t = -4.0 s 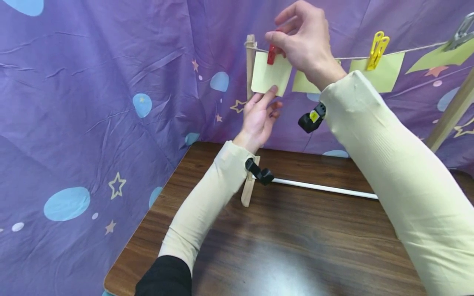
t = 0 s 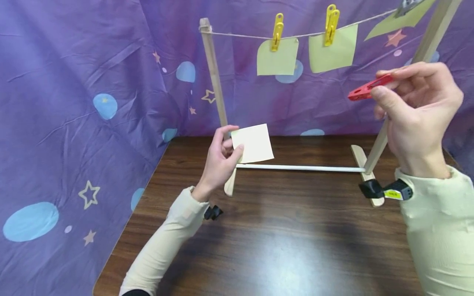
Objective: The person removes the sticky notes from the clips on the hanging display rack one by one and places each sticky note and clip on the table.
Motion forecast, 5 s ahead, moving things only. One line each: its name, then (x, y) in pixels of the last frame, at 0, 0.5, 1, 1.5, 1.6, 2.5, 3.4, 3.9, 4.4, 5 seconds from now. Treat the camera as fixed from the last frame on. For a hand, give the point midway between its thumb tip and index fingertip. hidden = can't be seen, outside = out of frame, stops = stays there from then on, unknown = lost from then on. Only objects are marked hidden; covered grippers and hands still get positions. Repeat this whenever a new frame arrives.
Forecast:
red clothespin: (370, 88) (367, 111) (369, 129) (357, 146) (358, 147) (352, 154) (344, 178) (345, 183) (344, 190) (344, 190)
pale yellow sticky note: (253, 144) (254, 151) (253, 156) (262, 167) (260, 165) (261, 175) (258, 190) (258, 191) (254, 192) (254, 193)
left hand: (247, 137) (249, 146) (248, 153) (260, 160) (259, 159) (262, 167) (259, 182) (255, 186) (250, 188) (252, 184)
right hand: (386, 84) (383, 110) (379, 134) (364, 147) (365, 149) (362, 157) (352, 178) (350, 183) (349, 191) (348, 194)

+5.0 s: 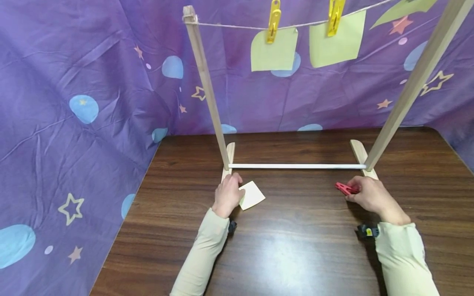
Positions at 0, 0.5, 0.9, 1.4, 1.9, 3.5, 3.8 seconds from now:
left hand: (249, 186) (260, 193) (258, 193) (257, 192) (256, 192) (249, 81) (252, 76)

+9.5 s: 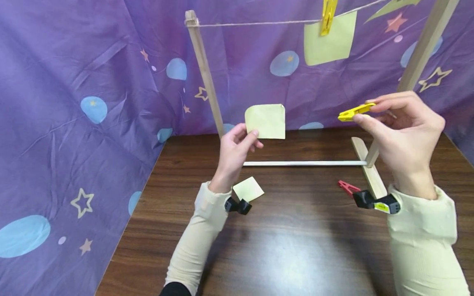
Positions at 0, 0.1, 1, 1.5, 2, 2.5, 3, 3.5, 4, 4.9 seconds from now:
yellow clothespin: (356, 112) (358, 117) (359, 144) (360, 145) (360, 147) (358, 153) (348, 160) (340, 169) (334, 176) (327, 187)
pale yellow sticky note with curled corner: (265, 122) (264, 124) (279, 150) (281, 151) (278, 154) (281, 160) (281, 167) (283, 177) (280, 184) (283, 195)
left hand: (265, 132) (264, 135) (277, 157) (279, 158) (276, 160) (278, 164) (278, 170) (279, 176) (278, 178) (277, 187)
right hand: (369, 113) (370, 118) (371, 143) (370, 147) (367, 150) (363, 154) (353, 162) (345, 172) (338, 181) (332, 191)

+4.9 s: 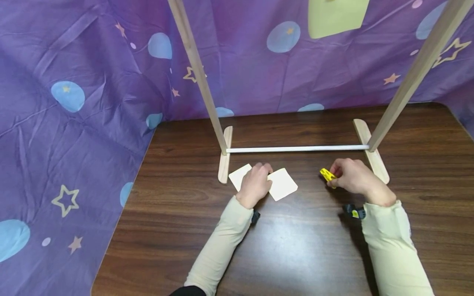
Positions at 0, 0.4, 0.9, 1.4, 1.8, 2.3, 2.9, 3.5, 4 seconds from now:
yellow clothespin: (328, 175) (329, 177) (328, 178) (330, 181) (330, 181) (334, 185) stops
left hand: (275, 175) (286, 179) (289, 189) (287, 194) (285, 195) (284, 195) (289, 186) (290, 168) (289, 101)
right hand: (333, 180) (334, 180) (334, 182) (335, 185) (335, 184) (343, 173) (378, 150) (393, 129) outside

